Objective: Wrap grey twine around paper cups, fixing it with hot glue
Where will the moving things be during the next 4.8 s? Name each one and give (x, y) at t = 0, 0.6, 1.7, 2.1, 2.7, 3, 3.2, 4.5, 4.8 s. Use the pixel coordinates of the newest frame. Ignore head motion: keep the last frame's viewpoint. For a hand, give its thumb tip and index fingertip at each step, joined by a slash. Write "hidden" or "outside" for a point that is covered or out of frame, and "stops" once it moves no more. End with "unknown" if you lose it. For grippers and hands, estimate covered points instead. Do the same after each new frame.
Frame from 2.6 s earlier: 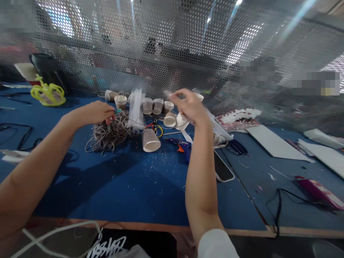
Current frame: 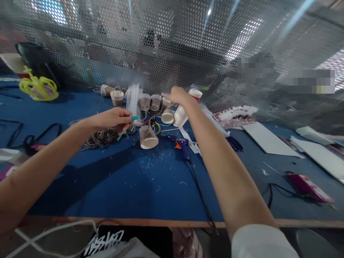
blue hot glue gun: (180, 143) (177, 142) (179, 144) (177, 145) (177, 145) (178, 145) (178, 145) (191, 151) (191, 151)
strand of grey twine: (153, 109) hidden hidden hidden hidden hidden hidden (163, 107) (172, 101)
left hand: (141, 119)/(136, 125) (152, 144)/(147, 116) (152, 148)/(148, 118) (151, 148)/(148, 117) (151, 148)/(148, 116) (151, 148)/(149, 117) (150, 148)/(148, 116) (162, 104)/(164, 111) (168, 101)/(167, 97)

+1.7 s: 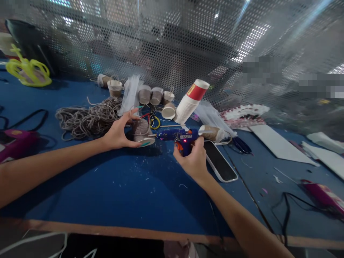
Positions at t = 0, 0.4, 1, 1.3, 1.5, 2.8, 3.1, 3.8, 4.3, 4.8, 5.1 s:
paper cup wrapped in grey twine: (142, 131) (141, 132) (142, 132) (142, 132) (142, 132) (150, 132) (150, 132) (137, 127) (144, 138) (147, 146) (147, 147)
blue hot glue gun: (180, 136) (177, 137) (177, 137) (178, 137) (178, 137) (194, 145) stops
strand of grey twine: hidden hidden hidden hidden hidden (163, 95) (174, 90) (171, 121) (168, 148) (163, 142) (160, 141)
left hand: (148, 144)/(146, 108) (147, 143)/(146, 107) (147, 143)/(146, 107) (147, 143)/(146, 107) (146, 143)/(146, 107) (162, 93)/(164, 99) (169, 90)/(169, 86) (146, 134)/(144, 108) (150, 148)/(152, 121) (153, 159)/(161, 130) (152, 153)/(162, 129)
right hand: (181, 145)/(195, 143) (180, 146)/(192, 143) (180, 146)/(191, 142) (182, 146)/(192, 140) (183, 146)/(193, 141) (164, 83)/(156, 95) (187, 75)/(185, 94) unknown

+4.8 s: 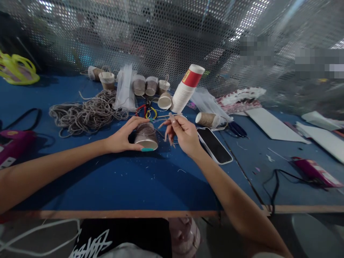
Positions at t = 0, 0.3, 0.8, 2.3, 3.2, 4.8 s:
strand of grey twine: (161, 132) (158, 131) (159, 127) (158, 129) (175, 134) (172, 138)
left hand: (153, 149)/(159, 121) (151, 144)/(159, 120) (147, 128)/(159, 122) (149, 149)/(156, 121) (148, 148)/(150, 124) (141, 158)/(144, 150)
right hand: (176, 118)/(171, 126) (168, 123)/(168, 132) (168, 118)/(167, 127) (167, 128)/(168, 140) (157, 136)/(161, 148) (153, 140)/(161, 152)

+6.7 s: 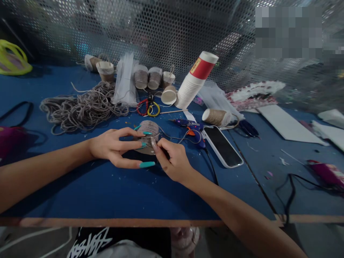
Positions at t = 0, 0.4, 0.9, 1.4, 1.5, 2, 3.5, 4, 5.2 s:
paper cup wrapped in grey twine: (147, 137) (147, 137) (146, 137) (145, 137) (145, 137) (141, 122) (138, 119) (137, 114) (135, 114)
strand of grey twine: (174, 138) (174, 137) (174, 138) (174, 138) (173, 138) (159, 138) (156, 139) (168, 141) (161, 141)
left hand: (138, 145)/(146, 165) (139, 149)/(144, 167) (138, 146)/(146, 171) (141, 151)/(142, 139) (144, 153)/(140, 129) (143, 144)/(141, 101) (143, 136)/(137, 99) (142, 133)/(136, 97) (143, 132)/(133, 100)
right hand: (161, 144)/(167, 155) (161, 146)/(165, 155) (160, 146)/(166, 155) (160, 146)/(164, 155) (159, 146)/(164, 154) (176, 135)/(169, 146) (158, 119)/(159, 120) (185, 107)/(182, 106) (191, 130)/(198, 136)

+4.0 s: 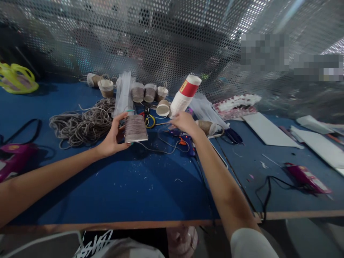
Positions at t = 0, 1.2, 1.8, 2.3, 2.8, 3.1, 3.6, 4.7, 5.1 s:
blue hot glue gun: (184, 138) (182, 135) (179, 134) (172, 139) (172, 139) (173, 139) (178, 136) (183, 137) (183, 138)
strand of grey twine: (163, 150) (156, 153) (156, 153) (156, 153) (156, 153) (156, 153) (156, 153) (156, 153) (152, 148)
left hand: (140, 145)/(134, 114) (141, 143)/(132, 115) (141, 144)/(134, 116) (142, 143)/(136, 114) (141, 143)/(136, 116) (141, 143)/(135, 116) (141, 143)/(133, 116) (141, 143)/(140, 114) (141, 145)/(143, 117)
right hand: (178, 118)/(175, 117) (184, 139)/(190, 144) (175, 140)/(192, 138) (173, 145)/(186, 143) (176, 145)/(187, 144) (177, 145)/(189, 145) (181, 144)/(192, 142) (184, 137)/(198, 131) (164, 165)/(158, 158)

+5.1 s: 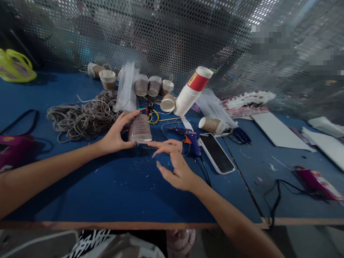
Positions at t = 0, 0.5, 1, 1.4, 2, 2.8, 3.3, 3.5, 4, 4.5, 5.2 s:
paper cup wrapped in grey twine: (140, 128) (139, 128) (139, 127) (139, 127) (142, 127) (142, 133) (141, 131) (140, 130) (140, 128) (138, 135) (141, 142)
strand of grey twine: (155, 145) (154, 145) (155, 147) (156, 147) (156, 145) (161, 138) (161, 139) (160, 141) (159, 143) (166, 150) (166, 150)
left hand: (143, 141)/(146, 112) (144, 141)/(145, 112) (143, 140)/(143, 112) (143, 140)/(142, 111) (144, 143)/(143, 113) (144, 145)/(148, 118) (143, 143)/(146, 115) (142, 142)/(145, 114) (142, 140)/(144, 112) (139, 138)/(150, 117) (143, 148)/(155, 126)
right hand: (168, 163)/(161, 156) (169, 163)/(162, 157) (173, 158)/(169, 155) (176, 158)/(174, 158) (168, 146)/(160, 148) (179, 140)/(179, 159) (177, 139)/(181, 160) (174, 142)/(180, 161) (168, 147)/(172, 154) (181, 157)/(186, 141) (161, 178)/(162, 181)

